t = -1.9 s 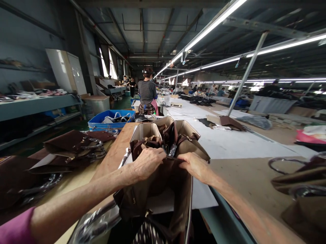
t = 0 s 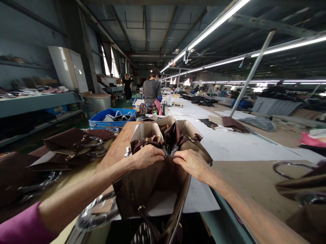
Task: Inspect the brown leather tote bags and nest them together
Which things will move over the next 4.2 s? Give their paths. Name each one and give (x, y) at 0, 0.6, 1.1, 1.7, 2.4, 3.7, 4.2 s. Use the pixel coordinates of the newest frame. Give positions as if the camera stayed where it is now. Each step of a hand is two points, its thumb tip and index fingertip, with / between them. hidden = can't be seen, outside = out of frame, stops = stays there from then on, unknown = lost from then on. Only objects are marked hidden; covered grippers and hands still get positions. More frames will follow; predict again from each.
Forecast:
brown leather tote bag: (153, 195) (151, 196) (154, 199) (157, 202) (150, 204) (157, 201) (157, 201)
left hand: (164, 158)/(163, 162) (163, 158)/(161, 164) (166, 162)/(166, 162) (168, 162)/(163, 166) (159, 163)/(156, 166) (157, 168)/(157, 168) (162, 165)/(158, 170)
right hand: (175, 159)/(174, 161) (170, 158)/(169, 161) (171, 158)/(169, 163) (185, 166)/(190, 173) (163, 164)/(157, 162) (164, 168)/(162, 169) (166, 166)/(163, 172)

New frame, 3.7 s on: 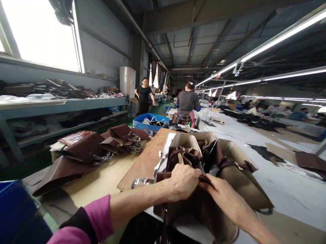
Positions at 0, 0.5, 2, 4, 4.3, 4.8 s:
brown leather tote bag: (194, 213) (194, 213) (188, 213) outside outside (211, 241)
left hand: (196, 180)/(195, 180) (202, 179)/(196, 183) (163, 172)/(164, 180) (185, 190)/(186, 195) (189, 197)/(190, 201) (186, 183)/(190, 188)
right hand: (204, 182)/(200, 184) (207, 181)/(203, 187) (201, 177)/(204, 185) unknown

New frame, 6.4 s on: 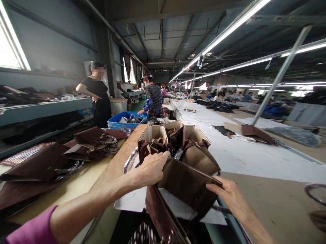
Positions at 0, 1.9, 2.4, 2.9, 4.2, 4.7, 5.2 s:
brown leather tote bag: (178, 200) (174, 181) (173, 183) (185, 204) (187, 209) (193, 217) (185, 213)
left hand: (158, 172)/(169, 160) (158, 169)/(172, 167) (156, 168)/(171, 166) (161, 173)/(175, 170) (183, 178)/(186, 178) (186, 183)/(194, 185) (180, 179)/(180, 187)

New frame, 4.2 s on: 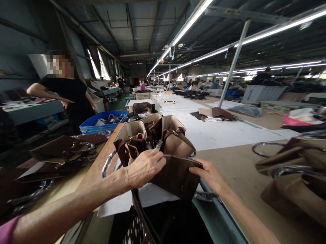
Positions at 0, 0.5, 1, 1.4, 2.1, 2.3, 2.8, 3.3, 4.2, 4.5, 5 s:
brown leather tote bag: (166, 193) (171, 198) (164, 197) (163, 192) (162, 193) (162, 193) (161, 195) (160, 194) (155, 188) (155, 188) (156, 186)
left hand: (159, 166)/(162, 166) (162, 170)/(170, 170) (156, 169)/(157, 176) (159, 160)/(156, 164) (155, 155)/(153, 157) (155, 156)/(153, 157) (154, 155)/(152, 156) (156, 156)/(154, 155) (150, 156)/(147, 161) (149, 156)/(148, 160) (149, 155)/(150, 158)
right hand: (191, 169)/(190, 171) (193, 170)/(192, 171) (190, 165)/(191, 169) (189, 159)/(187, 160) (188, 162)/(186, 163) (186, 161)/(184, 161) (181, 158)/(181, 160) (165, 153)/(167, 155) (163, 152)/(164, 156) (163, 153)/(165, 157) (155, 151)/(153, 151)

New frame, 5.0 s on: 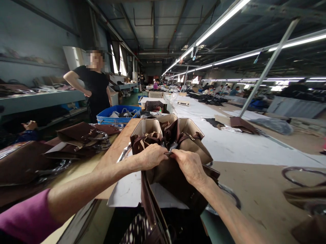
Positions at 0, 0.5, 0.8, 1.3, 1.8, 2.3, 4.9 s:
brown leather tote bag: (172, 191) (172, 192) (171, 195) (172, 197) (161, 168) (159, 177) (182, 210)
left hand: (167, 157)/(167, 160) (168, 159)/(166, 160) (166, 156)/(164, 162) (167, 156)/(164, 162) (162, 162)/(165, 160) (165, 162)/(166, 160) unknown
right hand: (173, 154)/(170, 154) (171, 154)/(173, 158) (193, 162)/(197, 170) (210, 170)/(208, 176) unknown

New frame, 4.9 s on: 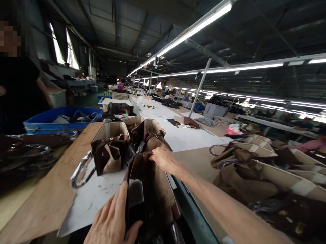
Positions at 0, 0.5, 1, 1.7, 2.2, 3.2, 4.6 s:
brown leather tote bag: (150, 197) (139, 197) (141, 191) (138, 189) (131, 193) (126, 181) (122, 174)
right hand: (150, 158)/(154, 160) (155, 156)/(157, 159) (153, 156)/(157, 158) (152, 154)/(146, 147) (133, 157)/(130, 157) (127, 155)/(131, 160) (127, 156)/(130, 162)

